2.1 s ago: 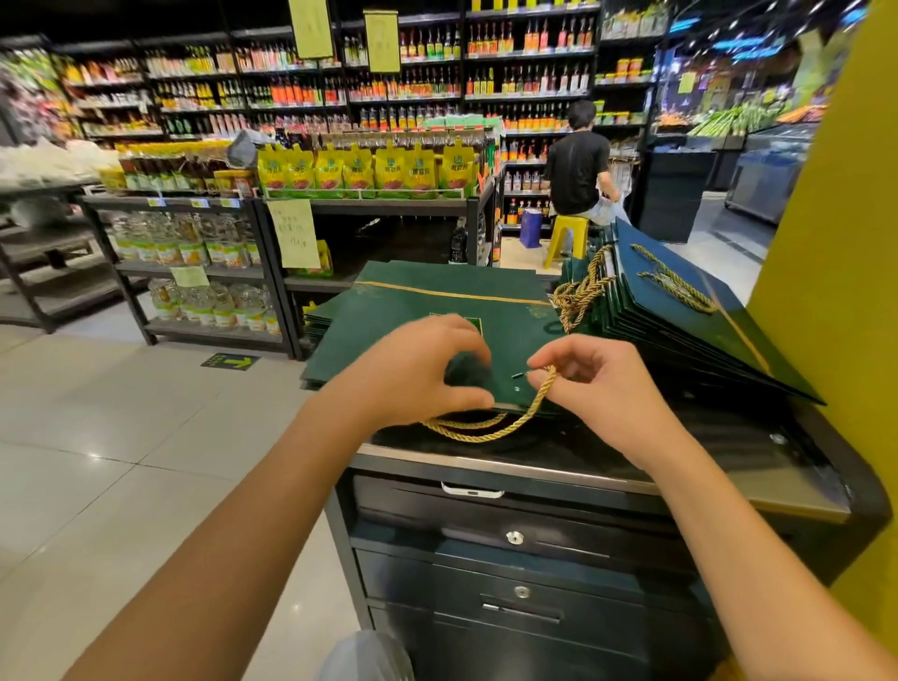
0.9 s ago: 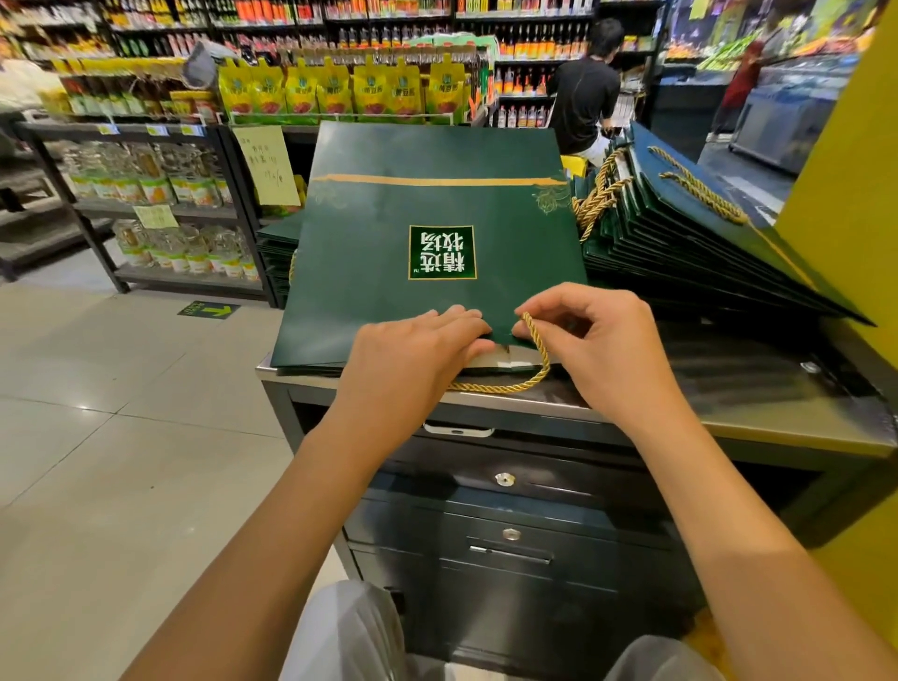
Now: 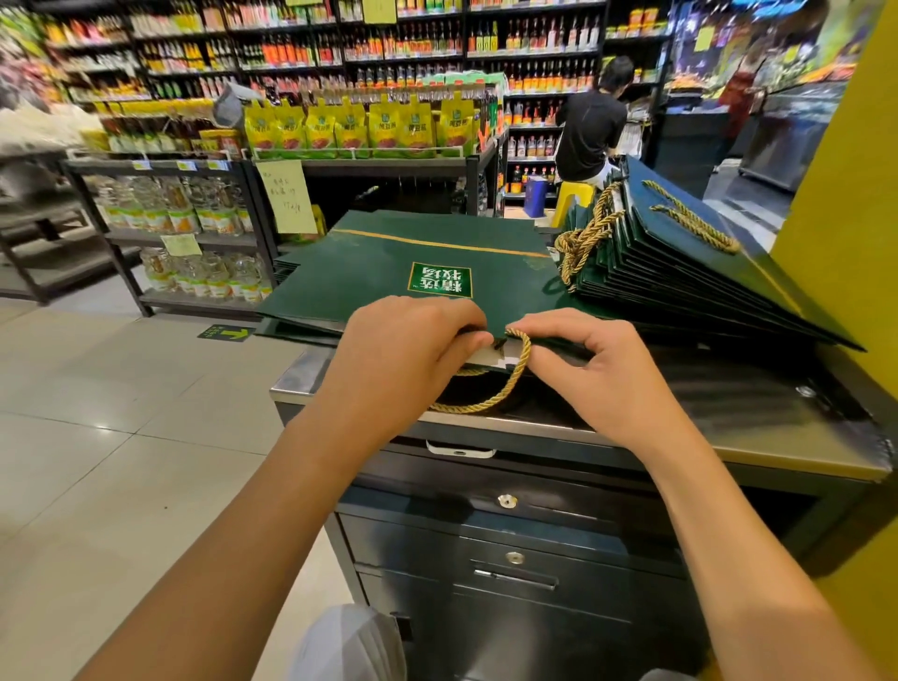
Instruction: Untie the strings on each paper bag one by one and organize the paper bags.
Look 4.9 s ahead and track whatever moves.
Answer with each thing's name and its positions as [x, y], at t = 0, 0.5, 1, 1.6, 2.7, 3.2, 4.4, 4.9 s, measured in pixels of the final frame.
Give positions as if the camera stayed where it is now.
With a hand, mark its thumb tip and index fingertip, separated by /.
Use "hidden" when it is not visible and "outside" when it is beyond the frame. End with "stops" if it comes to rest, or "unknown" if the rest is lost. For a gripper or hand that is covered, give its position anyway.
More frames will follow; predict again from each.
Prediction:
green paper bag with gold rope handles: [428, 275] [429, 273] [429, 273] [430, 276] [427, 258] [466, 44] [399, 271] [412, 288]
left hand: [490, 319]/[485, 317] [500, 346]/[489, 346] [498, 354]/[490, 359] [458, 348]/[448, 340] [282, 263]/[314, 261] [410, 248]/[436, 265] [275, 288]/[287, 265] [305, 294]/[307, 295]
right hand: [526, 352]/[509, 332] [527, 339]/[509, 326] [531, 337]/[515, 321] [527, 345]/[515, 326] [420, 304]/[405, 255] [548, 119]/[532, 87] [589, 283]/[589, 267] [520, 333]/[516, 299]

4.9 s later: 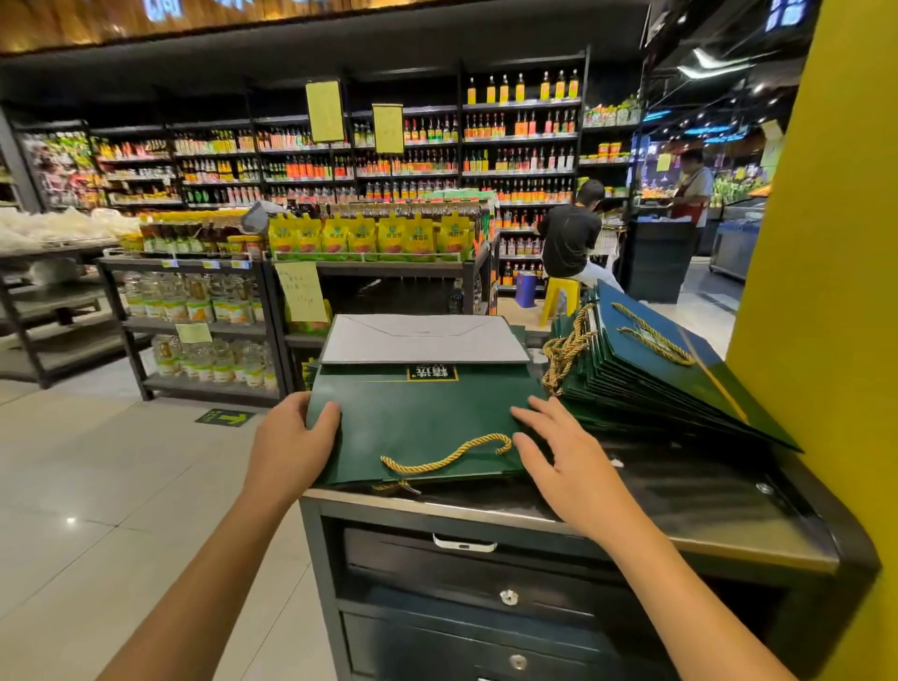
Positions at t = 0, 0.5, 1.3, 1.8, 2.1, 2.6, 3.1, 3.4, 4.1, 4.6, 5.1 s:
green paper bag with gold rope handles: [424, 393] [423, 391] [459, 406] [423, 401] [424, 399] [427, 398] [420, 401] [415, 400] [441, 270] [477, 286] [427, 359]
left hand: [333, 398]/[333, 398] [497, 449]/[503, 413] [462, 362]/[465, 369] [375, 444]/[397, 434] [386, 463]/[397, 462] [357, 389]/[374, 395] [333, 423]/[317, 410] [328, 419]/[335, 416] [356, 374]/[378, 374] [415, 408]/[427, 383] [324, 398]/[338, 382]
right hand: [516, 434]/[511, 403] [519, 435]/[513, 407] [516, 437]/[511, 412] [517, 437]/[511, 411] [516, 441]/[513, 411] [514, 443]/[513, 411] [523, 434]/[514, 412] [476, 455]/[480, 408] [515, 335]/[499, 295] [536, 334]/[542, 315] [516, 470]/[516, 478]

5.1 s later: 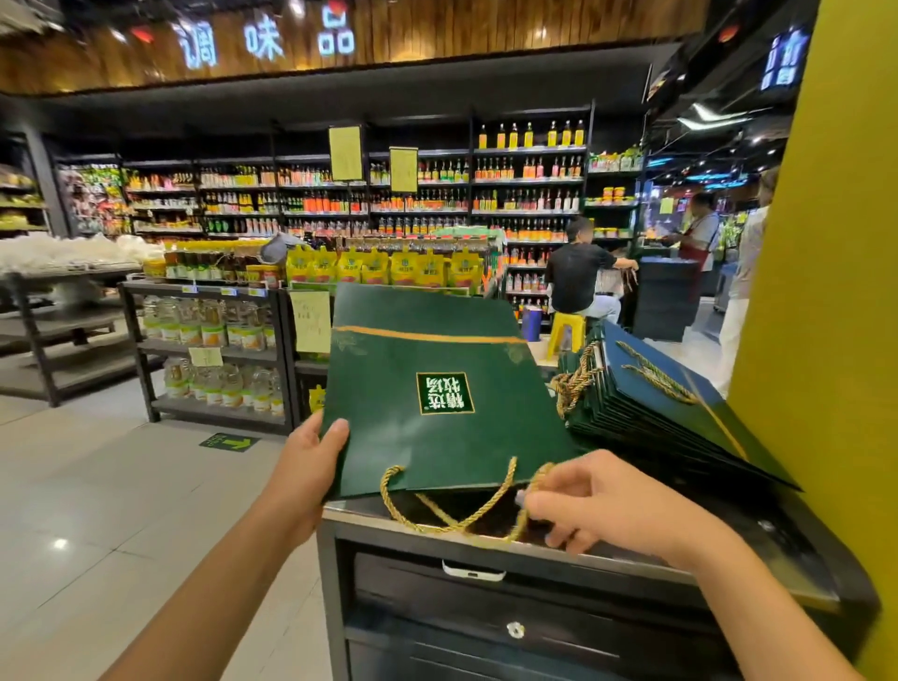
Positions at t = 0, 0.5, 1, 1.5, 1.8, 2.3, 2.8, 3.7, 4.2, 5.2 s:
green paper bag with gold rope handles: [442, 389] [461, 428] [473, 437] [484, 438] [477, 437] [470, 436] [472, 436] [466, 427] [461, 423] [656, 305]
left hand: [345, 423]/[358, 409] [364, 442]/[350, 440] [547, 500]/[523, 488] [500, 445]/[503, 455] [444, 437]/[464, 444] [405, 497]/[422, 493] [420, 490]/[425, 494] [385, 450]/[362, 396] [373, 450]/[359, 400] [548, 325]/[535, 296]
right hand: [525, 497]/[525, 506] [536, 474]/[526, 439] [539, 472]/[528, 440] [537, 473]/[527, 441] [536, 472]/[526, 441] [536, 473]/[526, 440] [536, 474]/[526, 441] [536, 475]/[537, 438] [525, 457]/[557, 404] [716, 367]/[744, 371]

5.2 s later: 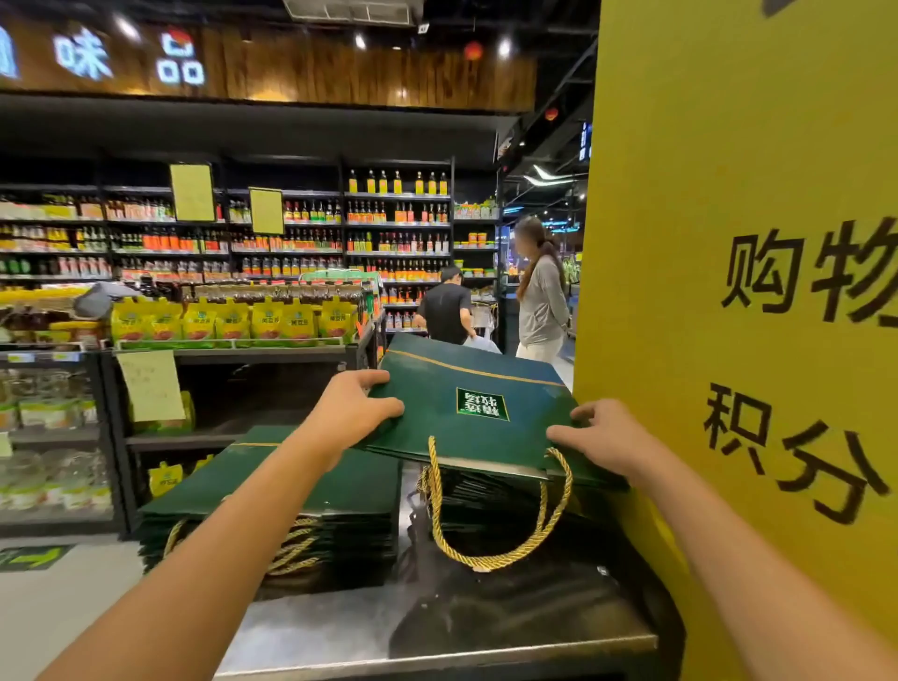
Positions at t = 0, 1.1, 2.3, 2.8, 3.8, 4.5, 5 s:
green paper bag with gold rope handles: [481, 404] [495, 452] [444, 468] stops
green paper bag with gold rope handles: [330, 480] [330, 480] [330, 480] [282, 476] [275, 519] [290, 521] [265, 516]
left hand: [399, 408]/[387, 375] [490, 450]/[487, 425] [288, 434]/[289, 440] [183, 489]/[181, 498] [122, 583]/[124, 577] [276, 521]/[265, 527] [325, 503]/[334, 517]
right hand: [549, 433]/[572, 431] [510, 451]/[524, 433] [375, 390]/[389, 413] [331, 486]/[359, 477] [380, 536]/[385, 514] [387, 543]/[387, 521] [334, 545]/[344, 546]

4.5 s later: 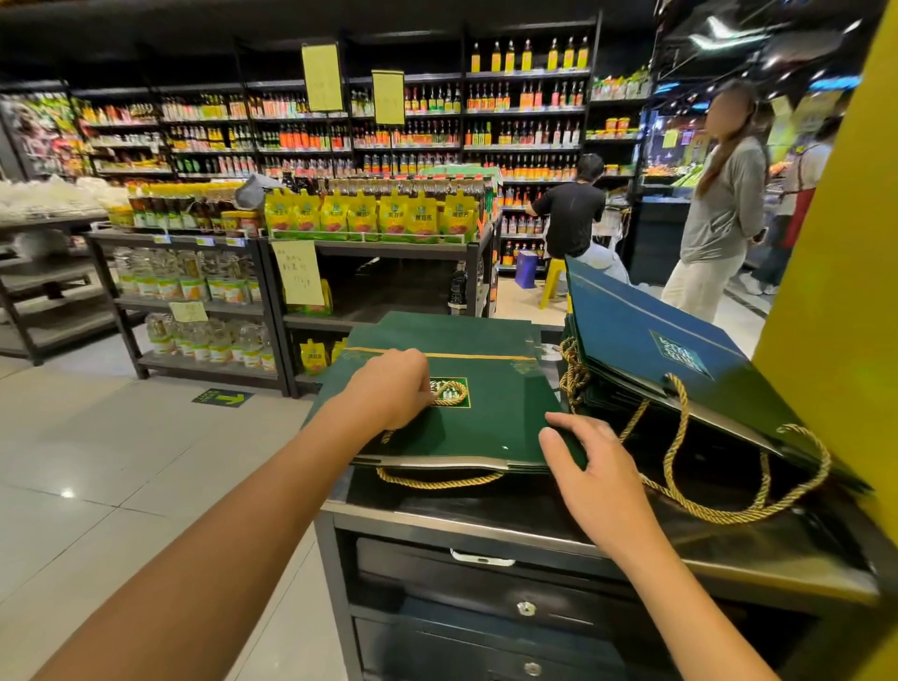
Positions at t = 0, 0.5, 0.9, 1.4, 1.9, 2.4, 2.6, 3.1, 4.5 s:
green paper bag with gold rope handles: [443, 395] [428, 384] [432, 380] [432, 383] [433, 390] [433, 389] [433, 388] [435, 381] [443, 387]
left hand: [432, 393]/[421, 396] [487, 381]/[496, 395] [497, 391]/[502, 396] [487, 426]/[486, 411] [482, 454]/[484, 433] [480, 431]/[488, 426] [481, 420]/[487, 418] [498, 462]/[490, 461] [354, 393]/[335, 375]
right hand: [545, 430]/[541, 410] [504, 421]/[505, 425] [500, 409]/[498, 404] [527, 400]/[530, 400] [504, 425]/[509, 418] [511, 421]/[501, 428] [518, 441]/[503, 427] [522, 441]/[504, 428] [517, 445]/[516, 427]

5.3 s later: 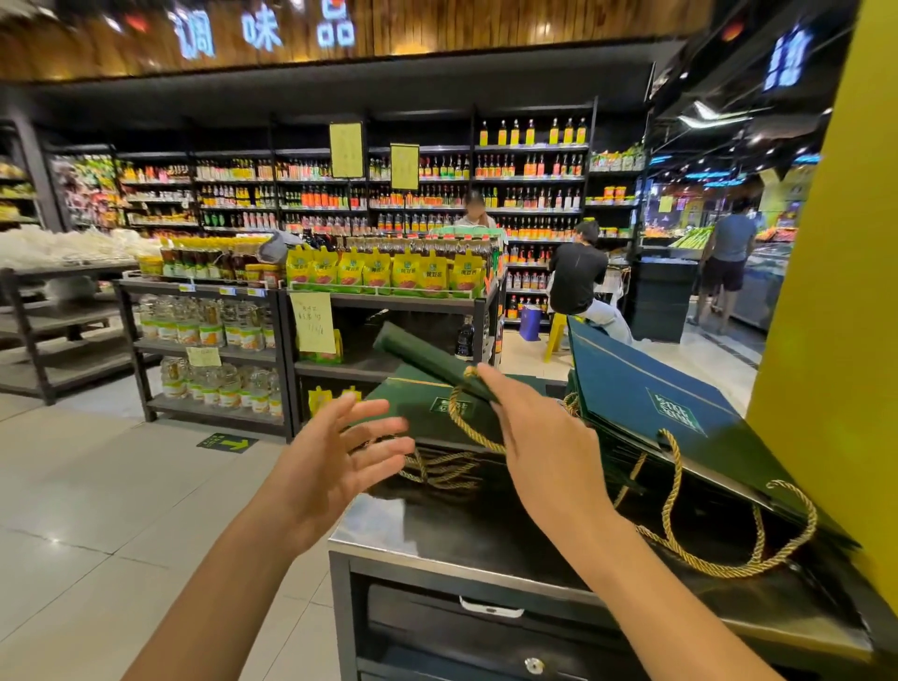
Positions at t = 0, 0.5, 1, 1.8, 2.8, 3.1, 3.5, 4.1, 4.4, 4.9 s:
green paper bag with gold rope handles: [449, 371] [484, 338] [419, 408] [435, 438] [435, 442] [443, 446] [439, 443] stops
left hand: [357, 395]/[392, 405] [428, 451]/[445, 466] [323, 447]/[332, 418] [347, 434]/[342, 433] [489, 444]/[496, 450] [451, 400]/[457, 405] [429, 436]/[434, 430] [398, 478]/[404, 478] [362, 424]/[383, 439] [343, 464]/[333, 452]
right hand: [500, 412]/[485, 358] [545, 364]/[536, 342] [462, 457]/[453, 466] [521, 476]/[506, 451] [522, 482]/[503, 458] [524, 479]/[504, 457] [523, 483]/[504, 459] [523, 485]/[504, 459] [523, 485]/[504, 459] [522, 479]/[507, 452]

